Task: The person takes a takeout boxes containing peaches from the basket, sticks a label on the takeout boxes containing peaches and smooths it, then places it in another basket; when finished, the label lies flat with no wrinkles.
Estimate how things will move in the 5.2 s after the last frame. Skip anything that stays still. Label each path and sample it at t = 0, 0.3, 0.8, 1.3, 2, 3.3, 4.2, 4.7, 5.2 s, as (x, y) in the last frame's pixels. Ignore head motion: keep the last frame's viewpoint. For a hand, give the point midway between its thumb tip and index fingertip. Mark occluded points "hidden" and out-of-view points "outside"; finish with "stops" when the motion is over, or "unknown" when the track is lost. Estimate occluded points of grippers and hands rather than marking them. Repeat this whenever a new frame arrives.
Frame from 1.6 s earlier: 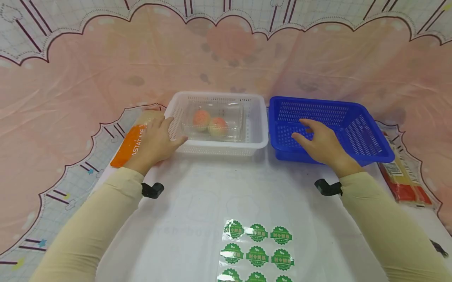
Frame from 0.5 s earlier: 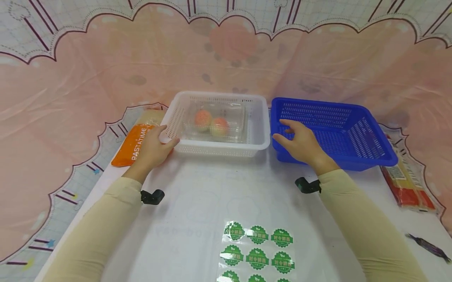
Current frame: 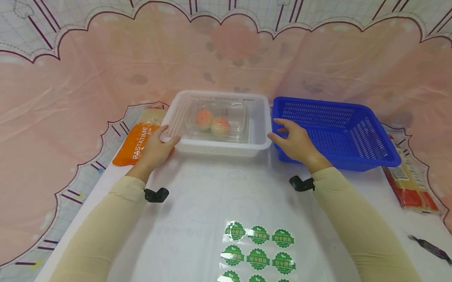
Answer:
right hand: (266, 127) (261, 126) (254, 122) (242, 121) (237, 118) (231, 118) (231, 117) (229, 120) (228, 120)

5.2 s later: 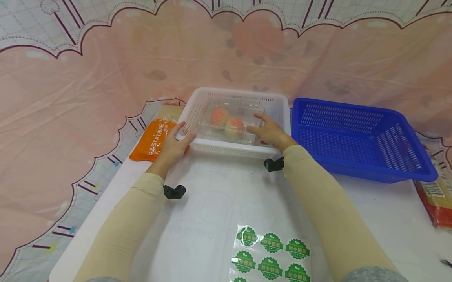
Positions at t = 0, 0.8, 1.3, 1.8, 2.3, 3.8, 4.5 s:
clear plastic takeout box with two peaches: (232, 120) (236, 120) (240, 119) (246, 115) (250, 113) (273, 154) (274, 179)
right hand: (245, 120) (251, 115) (259, 114) (269, 111) (279, 111) (308, 155) (312, 181)

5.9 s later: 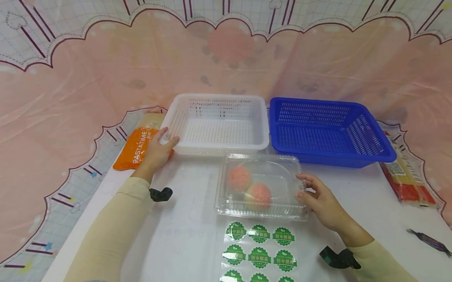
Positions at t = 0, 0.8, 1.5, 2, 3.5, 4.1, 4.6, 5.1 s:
left hand: (168, 131) (168, 131) (168, 131) (168, 131) (168, 149) (186, 175) (202, 198) (212, 212)
right hand: (292, 185) (293, 184) (293, 180) (293, 179) (308, 186) (304, 198) (300, 211) (282, 227)

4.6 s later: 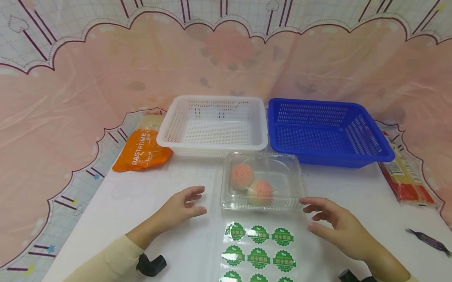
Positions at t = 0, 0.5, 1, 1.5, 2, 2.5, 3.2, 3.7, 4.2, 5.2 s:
left hand: (201, 198) (211, 213) (217, 218) (221, 222) (228, 226) (227, 228) stops
right hand: (298, 211) (280, 227) (271, 230) (269, 230) (269, 231) (267, 231) (267, 232) (266, 233) stops

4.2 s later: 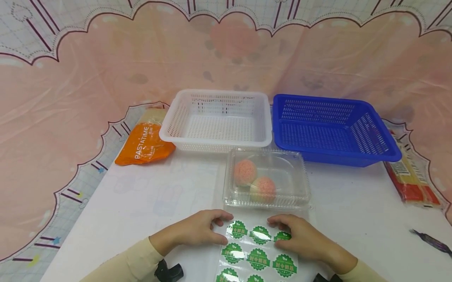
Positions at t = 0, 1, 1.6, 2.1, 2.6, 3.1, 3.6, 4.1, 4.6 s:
sheet of green labels: (258, 259) (259, 257) (258, 257) (256, 258) (255, 258) (256, 253) (259, 242) (260, 236) (260, 234)
round green label: (237, 230) (239, 227) (236, 227) (234, 228) (234, 225) (236, 220) (238, 212) (238, 209) (237, 208)
left hand: (227, 229) (227, 227) (229, 228) (229, 228) (229, 224) (229, 217) (228, 209) (229, 207) (229, 205)
right hand: (264, 232) (265, 230) (262, 230) (260, 233) (259, 232) (254, 226) (246, 217) (242, 214) (240, 212)

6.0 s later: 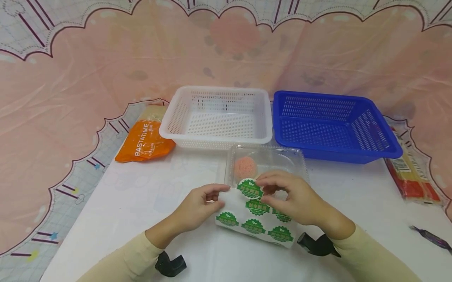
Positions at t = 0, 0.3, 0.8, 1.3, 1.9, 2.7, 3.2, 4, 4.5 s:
sheet of green labels: (256, 217) (249, 212) (241, 202) (231, 198) (215, 198) (201, 188) (190, 185) (188, 186) (193, 185)
round green label: (249, 188) (258, 179) (265, 168) (265, 168) (267, 164) stops
left hand: (223, 197) (218, 192) (208, 183) (198, 179) (186, 173) (174, 167) (165, 165) (165, 164) (170, 163)
right hand: (254, 193) (262, 182) (267, 169) (268, 168) (270, 164) stops

